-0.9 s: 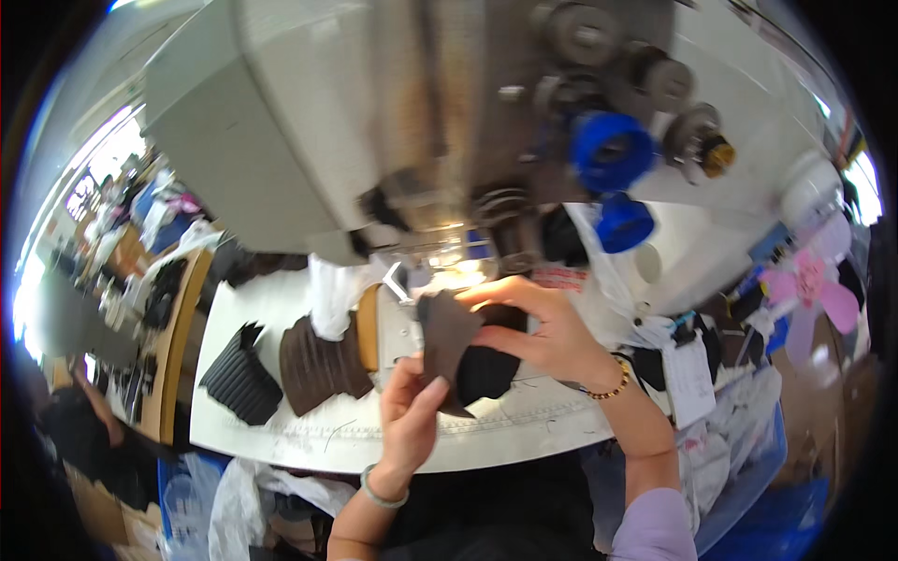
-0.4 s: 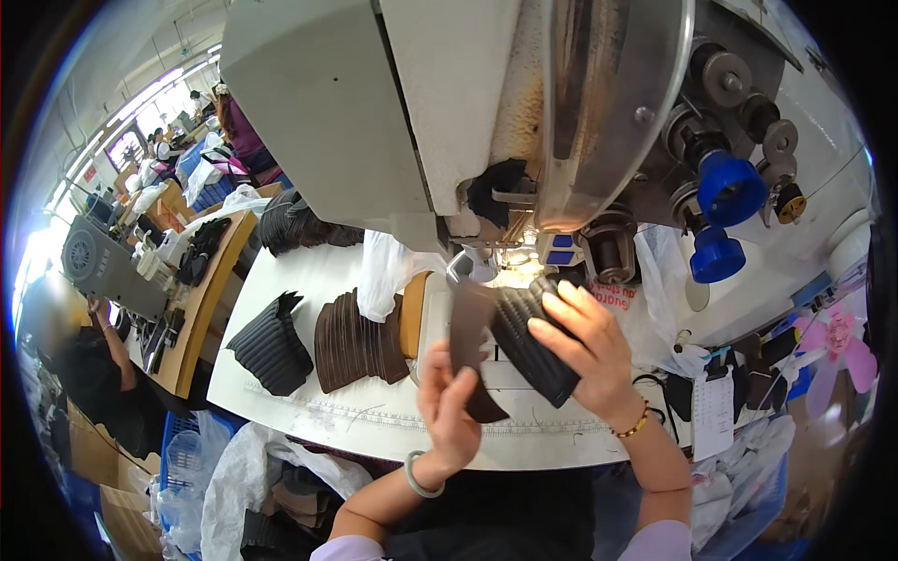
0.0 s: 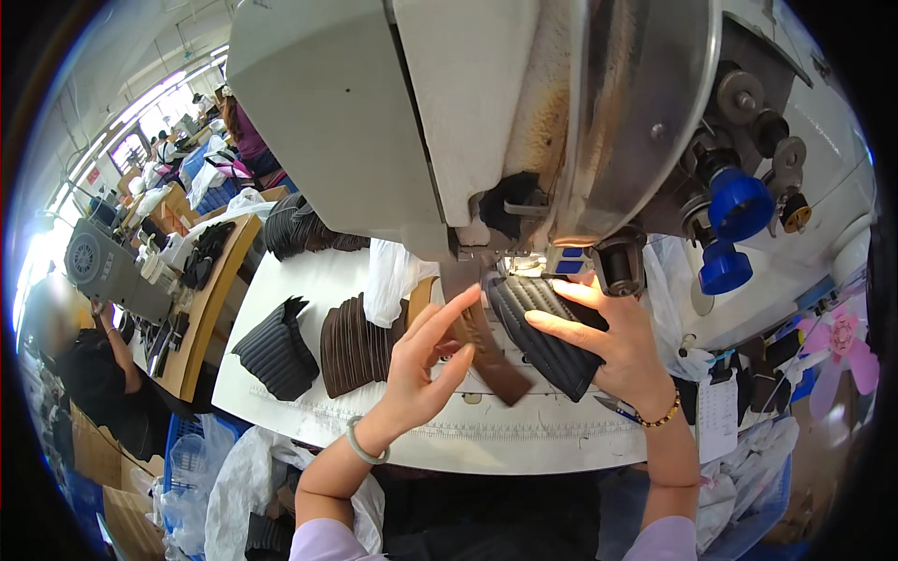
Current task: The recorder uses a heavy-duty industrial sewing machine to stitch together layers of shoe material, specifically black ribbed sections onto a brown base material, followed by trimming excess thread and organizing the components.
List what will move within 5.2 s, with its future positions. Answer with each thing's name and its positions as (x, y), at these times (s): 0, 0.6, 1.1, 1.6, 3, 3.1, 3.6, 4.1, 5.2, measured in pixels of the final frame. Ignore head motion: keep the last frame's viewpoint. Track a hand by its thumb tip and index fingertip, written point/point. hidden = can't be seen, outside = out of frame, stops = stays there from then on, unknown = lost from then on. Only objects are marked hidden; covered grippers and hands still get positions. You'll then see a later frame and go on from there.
brown curved leather piece: (484, 344) (515, 366) (515, 370) (525, 374) (537, 372) (536, 369) (531, 366) (525, 376) (535, 355)
left hand: (466, 350)/(476, 291) (490, 352)/(520, 331) (491, 354)/(524, 334) (490, 352)/(530, 328) (487, 336)/(524, 307) (487, 334)/(523, 304) (482, 326)/(502, 293) (486, 349)/(508, 325) (488, 352)/(511, 318)
right hand: (559, 344)/(541, 316) (571, 347)/(554, 322) (567, 350)/(551, 326) (568, 351)/(551, 325) (558, 348)/(554, 317) (560, 345)/(554, 314) (561, 350)/(547, 327) (547, 352)/(543, 340) (547, 340)/(542, 321)

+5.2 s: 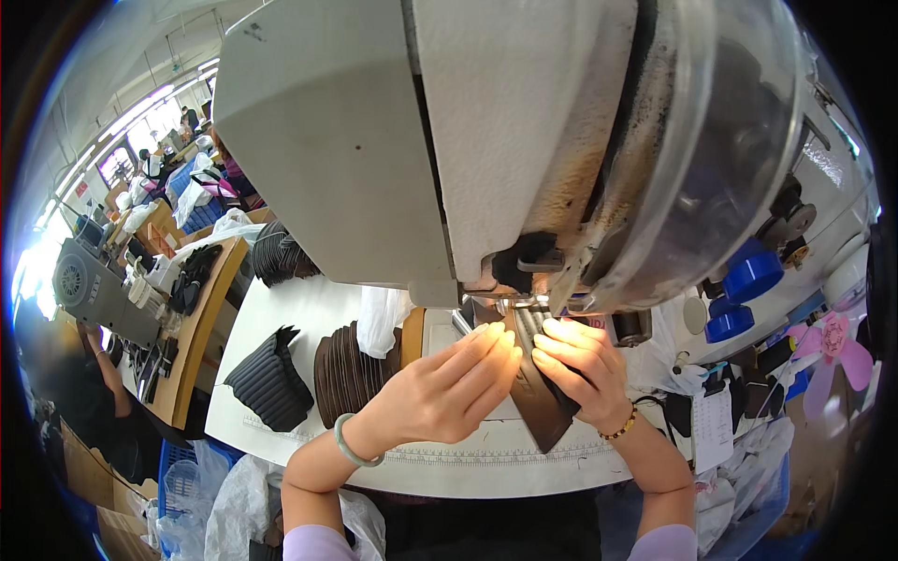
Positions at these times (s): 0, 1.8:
brown curved leather piece: (529, 386) (517, 368)

